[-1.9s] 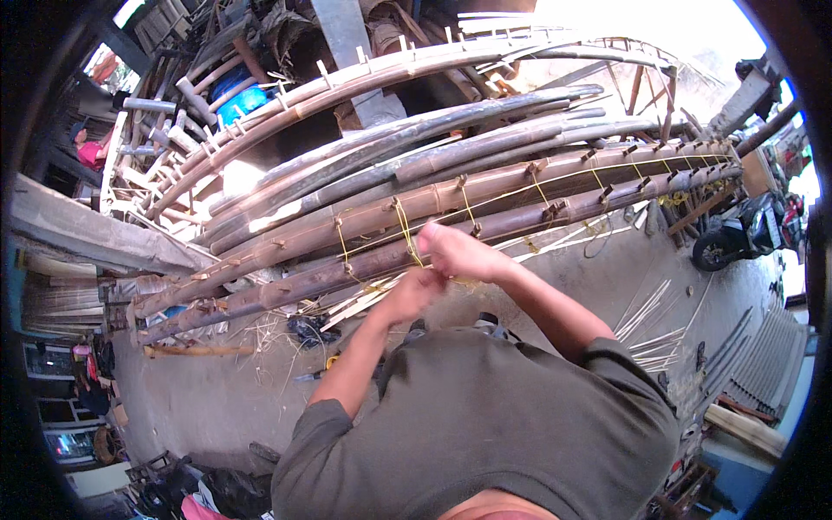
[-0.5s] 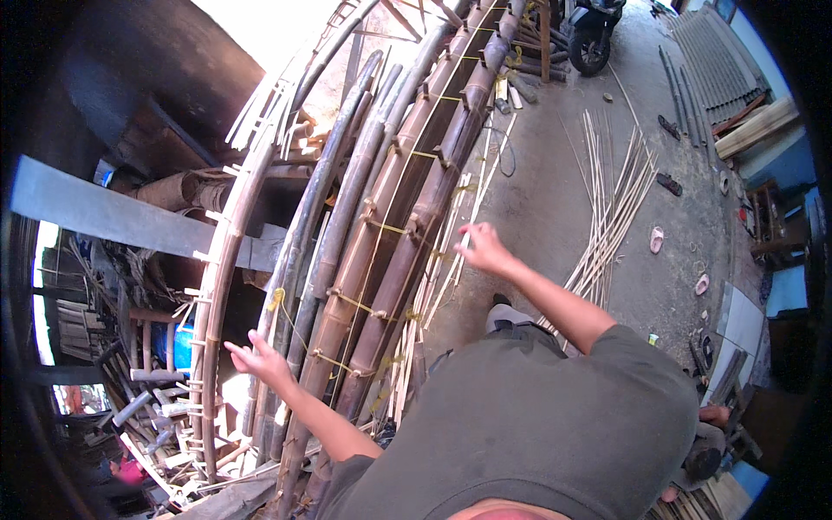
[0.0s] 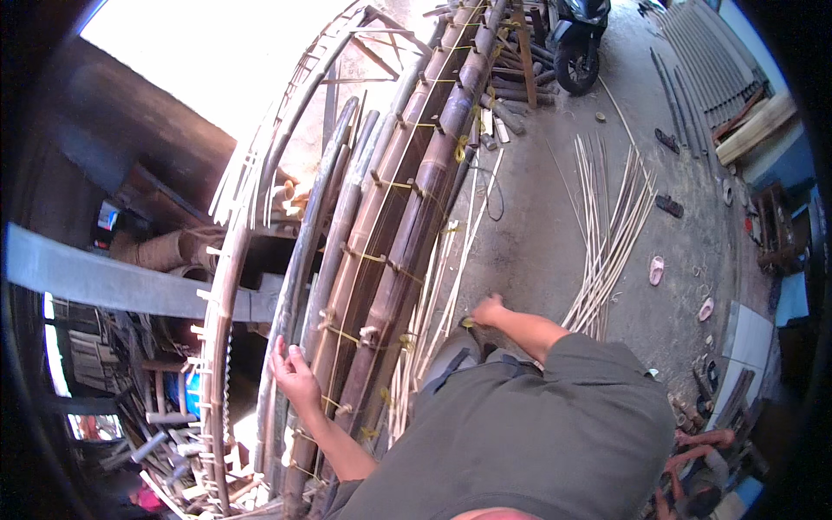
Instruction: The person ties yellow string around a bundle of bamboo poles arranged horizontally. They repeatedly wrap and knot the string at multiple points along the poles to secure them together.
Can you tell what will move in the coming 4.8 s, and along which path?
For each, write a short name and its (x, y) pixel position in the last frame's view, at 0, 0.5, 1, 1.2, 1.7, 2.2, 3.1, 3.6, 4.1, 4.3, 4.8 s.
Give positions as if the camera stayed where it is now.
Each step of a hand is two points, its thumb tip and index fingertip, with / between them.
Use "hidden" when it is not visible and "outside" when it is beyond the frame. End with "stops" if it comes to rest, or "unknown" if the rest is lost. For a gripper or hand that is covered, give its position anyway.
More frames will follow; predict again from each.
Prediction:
thin bamboo strip: hidden hidden hidden hidden hidden (590, 306) (574, 50) (394, 186) (420, 108) (454, 54) (450, 48)
left hand: (293, 351)/(283, 339) (436, 195)/(434, 184) (480, 248)/(479, 249) (477, 257)/(475, 260) (502, 288)/(490, 280) (512, 283)/(501, 276) (538, 172)/(533, 170) (355, 273)/(355, 290) (418, 106)/(408, 113) (475, 39)/(465, 38) (467, 22)/(465, 23)
right hand: (468, 321)/(474, 314) (466, 160)/(467, 135) (509, 220)/(510, 219) (515, 237)/(518, 234) (568, 292)/(569, 294) (594, 297)/(596, 297) (575, 56)/(566, 56) (425, 167)/(422, 174) (520, 103)/(518, 109) (537, 78)/(534, 84) (532, 38)/(530, 42)

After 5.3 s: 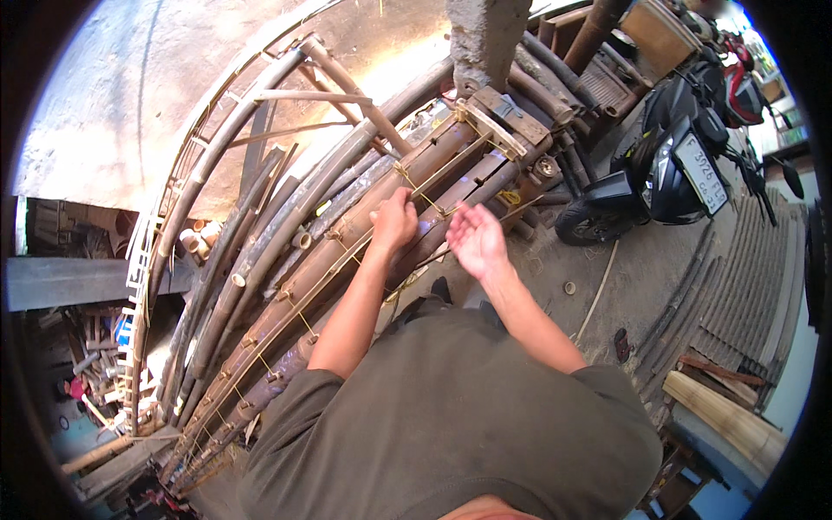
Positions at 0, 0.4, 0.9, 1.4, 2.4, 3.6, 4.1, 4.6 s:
thin bamboo strip: (306, 305) (298, 299) (299, 303) (299, 303) (299, 303) (266, 336) (258, 344) (258, 344)
yellow string: (424, 196) (354, 232) (424, 197) hidden hidden (424, 183) stops
yellow string: hidden hidden (485, 133) (502, 149) (510, 123) (476, 158) (476, 158) hidden
yellow string: hidden hidden hidden hidden hidden (312, 293) (358, 267) (343, 265)
left hand: (413, 199)/(410, 189) (413, 193)/(411, 190) (394, 150)/(402, 159) (462, 144)/(453, 144) (431, 84)/(433, 89) (357, 250)/(357, 246) (312, 196)/(320, 194) (281, 253)/(280, 248)
right hand: (476, 203)/(463, 205) (371, 159)/(386, 154) (440, 261)/(455, 263) (527, 174)/(517, 175) (509, 201)/(514, 198) (313, 217)/(329, 215) (368, 338)/(387, 338) (368, 355)/(358, 343)

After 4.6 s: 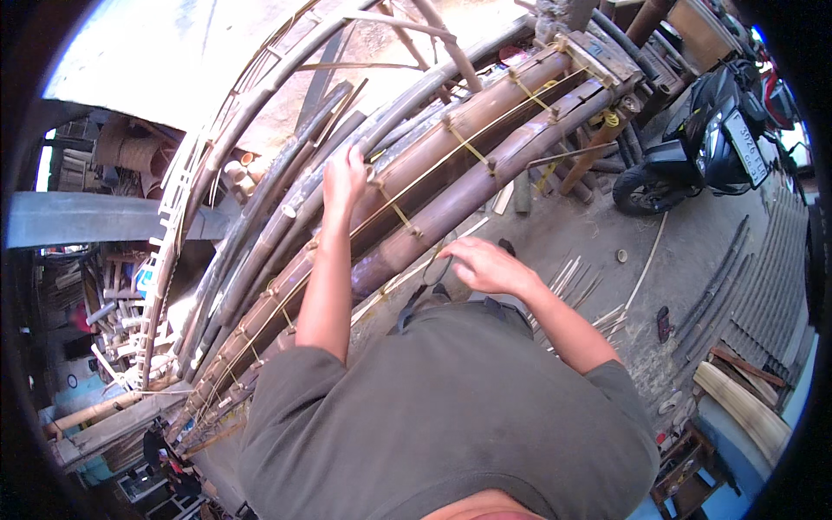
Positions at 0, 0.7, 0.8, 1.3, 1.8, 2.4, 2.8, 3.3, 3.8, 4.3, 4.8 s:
thin bamboo strip: (299, 289) (299, 290) (302, 287) (292, 303) (282, 318) (282, 312) (299, 287) (260, 341) (258, 342) (263, 337) (265, 332)
yellow string: (395, 208) (304, 180) (409, 319) (382, 210) (379, 220) (379, 220) (379, 220) hidden hidden hidden hidden
yellow string: hidden hidden hidden hidden (246, 287) (331, 280) (332, 266) stops
yellow string: hidden hidden hidden hidden hidden hidden hidden hidden (197, 289) (284, 328) (287, 314)
left hand: (366, 153)/(362, 152) (385, 201)/(387, 200) (385, 203)/(385, 203) (358, 155)/(354, 149) (336, 257)/(331, 251) (320, 252)/(325, 250) (310, 208)/(313, 204) (298, 302)/(291, 288) (286, 301)/(293, 297) (286, 299)/(293, 299) (262, 256)/(263, 249)
right hand: (463, 266)/(450, 254) (339, 194)/(356, 208) (388, 266)/(402, 262) (393, 304)/(392, 296) (291, 275)/(292, 286) (344, 328)/(364, 330) (343, 337)/(346, 330) (247, 321)/(249, 326) (202, 295)/(230, 286) (305, 369)/(320, 367) (302, 369)/(305, 361)

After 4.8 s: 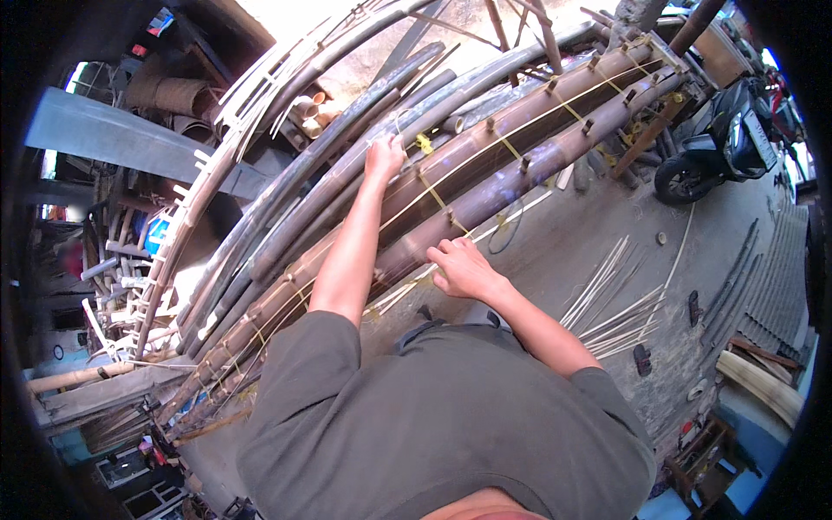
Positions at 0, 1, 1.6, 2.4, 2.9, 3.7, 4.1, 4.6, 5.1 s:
thin bamboo strip: (390, 221) (390, 220) (392, 215) (392, 215) (379, 219) (382, 223) (382, 223) (361, 238) (317, 268)
yellow string: hidden (341, 360) (361, 249) (365, 247) hidden hidden hidden hidden hidden
yellow string: hidden hidden hidden (309, 290) (225, 256) (308, 293) (313, 285) stops
yellow string: hidden hidden hidden hidden hidden hidden hidden (217, 308) (262, 330)
left hand: (396, 142)/(392, 140) (362, 234)/(365, 237) (332, 192)/(331, 188) (278, 311)/(275, 293) (308, 274)/(311, 273) (291, 229)/(294, 222) (273, 328)/(270, 316) (267, 316)/(272, 309) (233, 271)/(241, 266)
right hand: (434, 273)/(437, 266) (358, 310)/(373, 310) (378, 316)/(391, 316) (328, 336)/(327, 332) (272, 252)/(290, 235) (333, 328)/(326, 327) (303, 345)/(294, 348) (218, 325)/(234, 326) (280, 383)/(297, 382)

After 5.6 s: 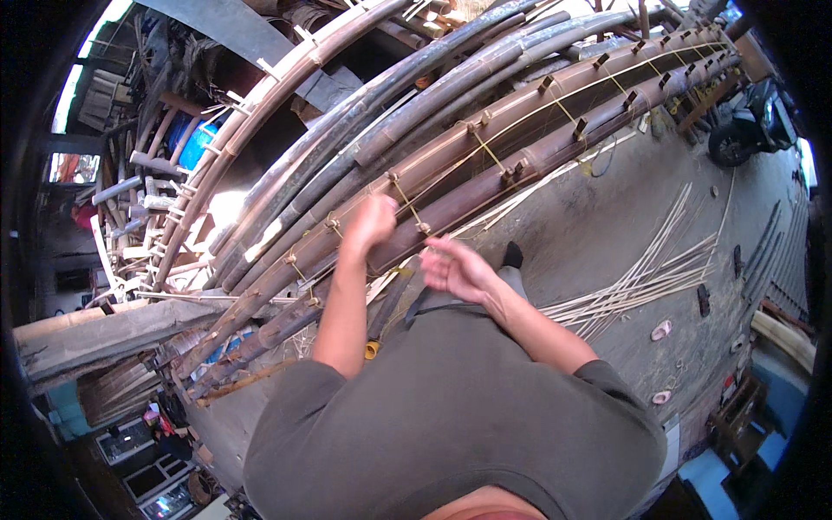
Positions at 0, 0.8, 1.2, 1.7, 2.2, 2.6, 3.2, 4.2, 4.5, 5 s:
thin bamboo strip: (507, 130) (502, 132) (511, 120) (489, 143) (490, 140) (497, 144) (497, 144) (497, 144) hidden hidden
yellow string: (408, 204) (409, 263) (406, 204) (402, 202) hidden hidden hidden hidden hidden hidden
yellow string: hidden hidden hidden (358, 235) (281, 181) (357, 239) (353, 242) (353, 242) hidden hidden
left hand: (393, 204)/(390, 210) (406, 197)/(408, 199) (383, 140)/(384, 145) (364, 254)/(359, 243) (355, 244)/(359, 243) (318, 169)/(329, 168) (323, 284)/(324, 277) (279, 213)/(288, 211) (312, 214)/(307, 204) (536, 181)/(537, 165)
right hand: (442, 244)/(432, 247) (420, 277)/(434, 278) (424, 281)/(427, 272) (388, 248)/(380, 255) (313, 272)/(342, 280) (390, 303)/(396, 301) (334, 276)/(322, 277) (321, 325)/(335, 336) (395, 296)/(397, 299) (528, 303)/(531, 305)

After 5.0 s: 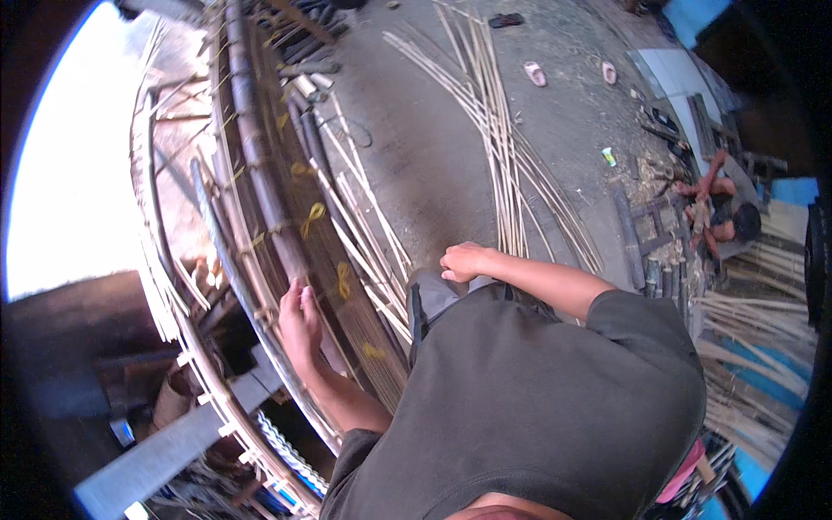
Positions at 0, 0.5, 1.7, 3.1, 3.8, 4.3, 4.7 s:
thin bamboo strip: hidden hidden (513, 109) (246, 205) (211, 79) (219, 74) (211, 55)
left hand: (306, 290)/(297, 281) (425, 199)/(419, 198) (442, 196)/(427, 205) (287, 328)/(298, 345) (211, 64)/(201, 74) (220, 37)/(220, 41) (222, 30)/(222, 32)
right hand: (446, 278)/(453, 270) (491, 199)/(496, 207) (511, 108)/(517, 111) (252, 158)/(256, 166) (291, 19)/(292, 25) (283, 2)/(284, 6) (245, 7)/(244, 13)

